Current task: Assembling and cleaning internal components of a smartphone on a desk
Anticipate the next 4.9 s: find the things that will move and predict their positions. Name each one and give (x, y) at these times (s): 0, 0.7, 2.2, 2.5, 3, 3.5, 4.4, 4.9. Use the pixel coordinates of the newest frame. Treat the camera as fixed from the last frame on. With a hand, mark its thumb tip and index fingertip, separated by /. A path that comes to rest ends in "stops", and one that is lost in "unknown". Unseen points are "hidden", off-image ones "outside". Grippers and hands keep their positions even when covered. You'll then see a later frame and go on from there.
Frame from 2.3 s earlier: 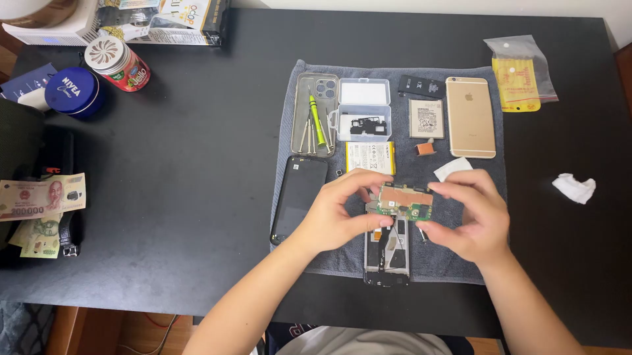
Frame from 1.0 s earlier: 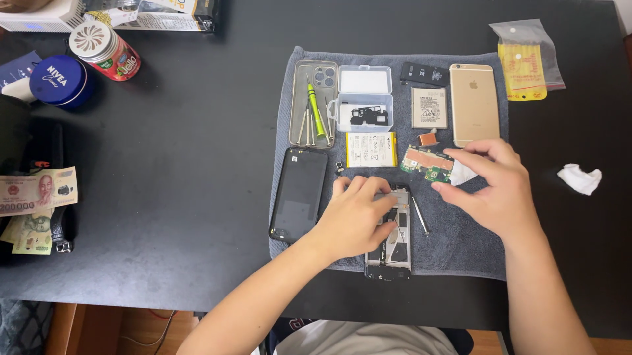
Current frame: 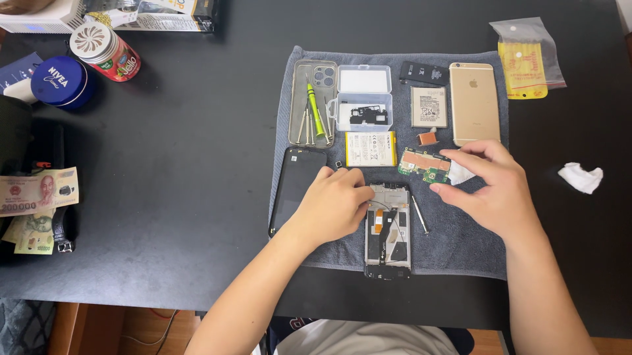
left hand: (363, 202)/(362, 204) (371, 205)/(364, 207) (360, 207)/(355, 212) (360, 205)/(354, 214) (353, 208)/(348, 214) (354, 211)/(348, 216) (370, 209)/(360, 213) (362, 211)/(352, 216)

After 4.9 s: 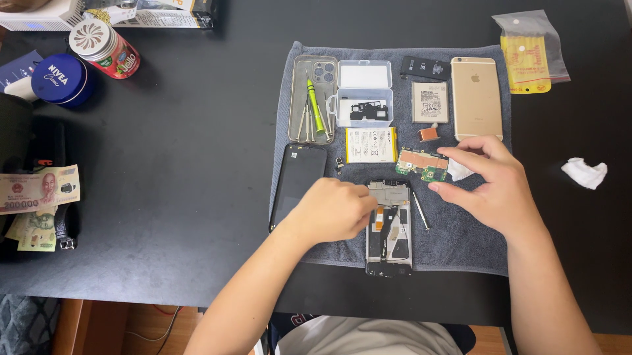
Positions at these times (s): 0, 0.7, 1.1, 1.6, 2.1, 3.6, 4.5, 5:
green circuit board with copper shield: (422, 164) (400, 180) (392, 189) (393, 189) (393, 182) (386, 185) (399, 185) (398, 184)
left hand: (362, 208)/(353, 213) (356, 196)/(348, 199) (359, 190)/(363, 181) (362, 197)/(372, 176) (378, 198)/(381, 169) (383, 203)/(382, 159) (377, 196)/(388, 165) (377, 198)/(382, 172)
right hand: (436, 185)/(439, 153) (415, 200)/(414, 167) (411, 205)/(407, 175) (411, 206)/(406, 174) (410, 196)/(412, 157) (402, 202)/(398, 200) (424, 177)/(420, 184) (418, 185)/(417, 171)

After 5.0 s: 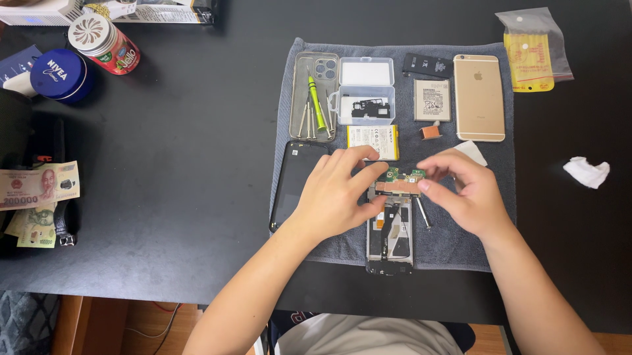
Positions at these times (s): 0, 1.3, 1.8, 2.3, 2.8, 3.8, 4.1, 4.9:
green circuit board with copper shield: (400, 182) (391, 191) stops
left hand: (379, 196)/(384, 170) (374, 243)/(397, 216) (352, 213)/(360, 209) (363, 201)/(368, 196) (370, 196)/(373, 190) (371, 196)/(373, 194) (369, 195)/(373, 194) (374, 194)/(378, 188)
right hand: (420, 183)/(419, 169) (409, 207)/(407, 184) (405, 206)/(406, 184) (407, 206)/(404, 181) (408, 205)/(405, 184) (409, 198)/(405, 187) (406, 201)/(402, 192) (407, 196)/(401, 187)

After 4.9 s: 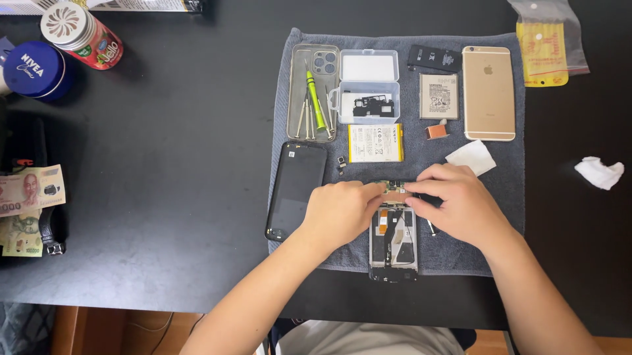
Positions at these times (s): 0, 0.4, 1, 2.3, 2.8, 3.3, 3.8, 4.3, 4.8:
green circuit board with copper shield: (392, 193) (396, 198) (399, 195) (396, 202) (396, 202) (396, 201) (398, 201) (394, 207) (394, 207)
left hand: (377, 199)/(381, 192) (374, 201)/(383, 192) (380, 207)/(382, 190) (379, 202)/(379, 199) (379, 201)/(381, 196) (379, 200)/(381, 195) (381, 199)/(380, 196) (374, 185)/(375, 180) (338, 160)/(337, 158)
right hand: (410, 199)/(405, 190) (409, 202)/(405, 194) (409, 206)/(405, 186) (410, 207)/(404, 191) (409, 204)/(406, 191) (408, 200)/(406, 189) (405, 201)/(406, 188) (416, 190)/(418, 179) (431, 181)/(430, 178)

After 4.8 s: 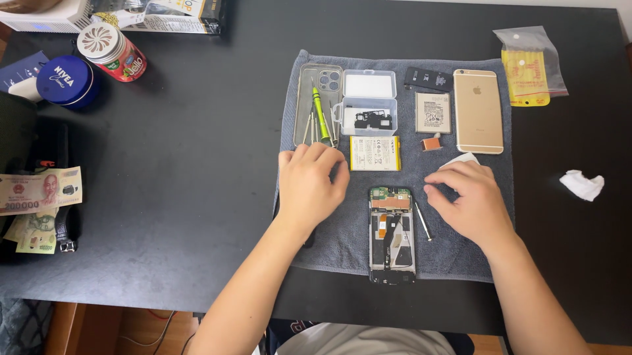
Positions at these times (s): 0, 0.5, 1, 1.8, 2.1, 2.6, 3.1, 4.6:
white square cleaning wipe: (463, 161) (463, 161) (463, 161) (463, 171) (452, 191) (410, 196) (404, 199) (413, 207)
tiny black camera module: hidden hidden (340, 177) (368, 187) (384, 198) hidden hidden hidden
left hand: (341, 165)/(340, 163) (334, 180)/(334, 177) (340, 185)/(336, 176) (362, 192)/(359, 190) (389, 200)/(373, 199) (404, 221)/(406, 224) (405, 229)/(406, 230) (400, 210)/(402, 214)
right hand: (427, 187)/(426, 184) (423, 201)/(427, 207) (419, 212)/(426, 212) (457, 176)/(475, 184) (441, 194)/(440, 193) (411, 205)/(405, 206) (408, 208)/(414, 214) (418, 206)/(416, 196)

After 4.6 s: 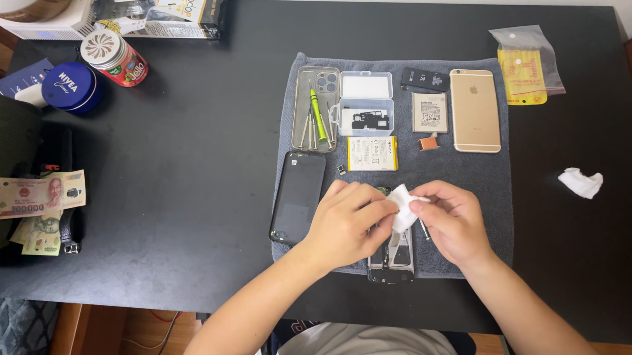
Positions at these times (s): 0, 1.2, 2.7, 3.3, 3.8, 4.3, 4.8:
white square cleaning wipe: (406, 207) (409, 211) (410, 214) (411, 212) (415, 207) (416, 215) (415, 218)
right hand: (412, 206)/(411, 196) (404, 216)/(412, 206) (405, 214)/(413, 206) (406, 214)/(417, 207) (414, 206)/(421, 200) (406, 217)/(422, 213) (406, 220)/(422, 216)

